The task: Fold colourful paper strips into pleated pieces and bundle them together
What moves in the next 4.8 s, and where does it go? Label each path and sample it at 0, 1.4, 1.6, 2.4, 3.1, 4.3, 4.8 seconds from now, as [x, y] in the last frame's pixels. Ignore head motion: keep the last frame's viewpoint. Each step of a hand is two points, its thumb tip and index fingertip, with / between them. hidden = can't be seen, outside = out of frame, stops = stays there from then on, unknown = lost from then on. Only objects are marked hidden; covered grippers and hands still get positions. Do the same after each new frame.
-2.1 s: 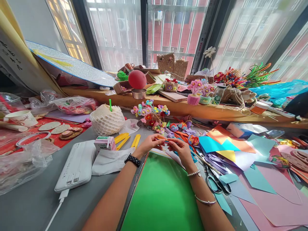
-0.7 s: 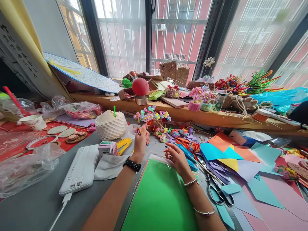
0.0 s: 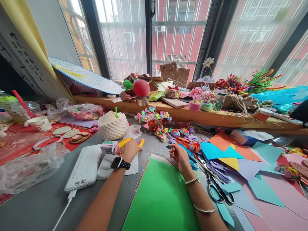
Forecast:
bundle of multicoloured folded paper strips: hidden [149, 140] [146, 139] [152, 144] [154, 146] [159, 147] [159, 147]
yellow folded paper strip: [141, 144] [160, 139] [156, 137] [161, 142] [164, 144] [169, 143] hidden
orange folded paper strip: hidden hidden hidden [184, 133] [171, 145] stops
left hand: [142, 149]/[136, 145] [161, 140]/[161, 141] [157, 137]/[157, 141] [163, 144]/[164, 146] [166, 145]/[163, 149] [170, 148]/[170, 149] [169, 148]/[168, 149]
right hand: [175, 143]/[171, 146] [175, 139]/[173, 142] [183, 137]/[181, 137] [185, 134]/[184, 135] [172, 144]/[173, 143] [171, 144]/[171, 146] [172, 143]/[171, 146]

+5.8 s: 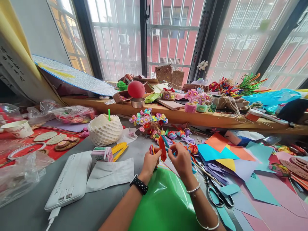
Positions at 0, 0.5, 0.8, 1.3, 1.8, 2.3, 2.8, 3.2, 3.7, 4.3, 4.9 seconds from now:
bundle of multicoloured folded paper strips: [152, 150] [152, 150] [152, 151] [155, 152] [155, 151] [157, 153] [157, 153] [159, 154] [146, 149] stops
orange folded paper strip: [162, 149] [161, 145] [160, 145] [161, 145] [163, 144] [165, 147] [167, 158] [169, 159] [156, 149] stops
blue folded paper strip: [167, 144] [164, 145] [164, 149] [166, 150] [165, 146] [169, 152] [169, 155] [171, 158] [158, 148] stops
left hand: [164, 149]/[161, 153] [164, 148]/[164, 149] [163, 148]/[164, 149] [165, 151]/[166, 152] [167, 151]/[167, 154] [169, 153]/[170, 156] [169, 154]/[171, 157] [170, 156]/[170, 161] [157, 145]/[160, 146] [158, 145]/[162, 148] [159, 145]/[163, 149]
right hand: [171, 150]/[171, 150] [164, 153]/[162, 149] [163, 155]/[162, 149] [167, 148]/[168, 150] [168, 149]/[165, 150] [169, 149]/[167, 150] [170, 149]/[168, 150] [170, 148]/[169, 150] [184, 137]/[183, 138] [177, 133]/[173, 133] [179, 127]/[178, 126]

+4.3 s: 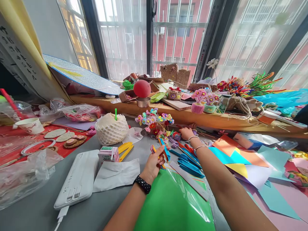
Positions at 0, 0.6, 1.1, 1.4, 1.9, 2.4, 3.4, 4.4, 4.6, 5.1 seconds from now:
blue folded paper strip: [166, 149] [166, 150] [166, 149] [165, 148] [166, 149] [166, 149] [167, 150] [169, 154] [170, 154] [167, 147]
pink folded paper strip: hidden [183, 128] [182, 132] [173, 140] [175, 137] [181, 140] [180, 144] [166, 143] [167, 143] [173, 146]
right hand: [182, 134]/[178, 133] [185, 127]/[184, 126] [184, 131]/[182, 128] [179, 140]/[176, 135] [177, 136]/[178, 141] [181, 140]/[179, 140] [185, 147]/[184, 149] [171, 147]/[172, 148] [171, 148]/[172, 149] [174, 146]/[173, 151]

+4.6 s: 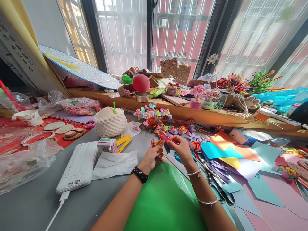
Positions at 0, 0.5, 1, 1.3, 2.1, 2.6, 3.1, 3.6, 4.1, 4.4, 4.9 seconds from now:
bundle of multicoloured folded paper strips: [154, 143] [153, 143] [155, 144] [155, 144] [157, 146] [159, 147] stops
blue folded paper strip: [167, 147] [164, 141] [163, 137] hidden hidden hidden hidden hidden hidden hidden hidden
pink folded paper strip: [164, 137] [170, 139] [167, 143] [167, 142] [163, 138] [166, 144] [168, 146] [170, 144] [171, 142] hidden hidden
left hand: [165, 142]/[164, 143] [165, 142]/[163, 144] [166, 143]/[167, 147] [165, 141]/[165, 149] [163, 144]/[161, 151] [168, 145]/[168, 151] [172, 147]/[172, 150] [172, 149]/[172, 152] [173, 149]/[173, 153] [173, 149]/[175, 153] [172, 147]/[174, 149]

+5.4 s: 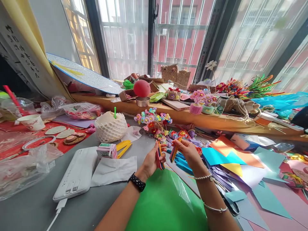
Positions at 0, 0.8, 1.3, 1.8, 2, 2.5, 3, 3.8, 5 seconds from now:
bundle of multicoloured folded paper strips: [159, 157] [159, 154] [160, 154] [161, 155] [164, 155] [164, 158] [166, 160] [167, 151] [169, 152]
left hand: [159, 142]/[165, 146] [157, 141]/[163, 142] [163, 145]/[166, 144] [164, 145]/[166, 146] [166, 147]/[168, 146] [167, 148]/[168, 147] [169, 149]/[172, 146] [171, 153]/[169, 142] [172, 153]/[174, 149]
right hand: [176, 141]/[173, 144] [172, 142]/[169, 144] [172, 143]/[170, 141] [171, 145]/[169, 145] [171, 146]/[168, 145] [167, 148]/[169, 151] [168, 150]/[170, 151] [170, 148]/[166, 147] [167, 145]/[169, 149]

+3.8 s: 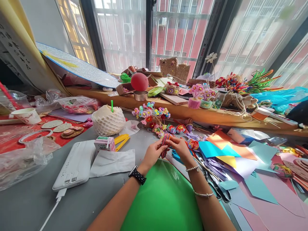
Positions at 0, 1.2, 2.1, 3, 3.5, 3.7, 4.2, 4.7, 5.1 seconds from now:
left hand: [168, 146]/[166, 136] [169, 146]/[171, 143] [167, 144]/[169, 139] [167, 144]/[170, 142] [166, 143]/[168, 142] [166, 144]/[168, 141] [167, 145]/[168, 141] [165, 143]/[166, 139] [165, 142]/[165, 138]

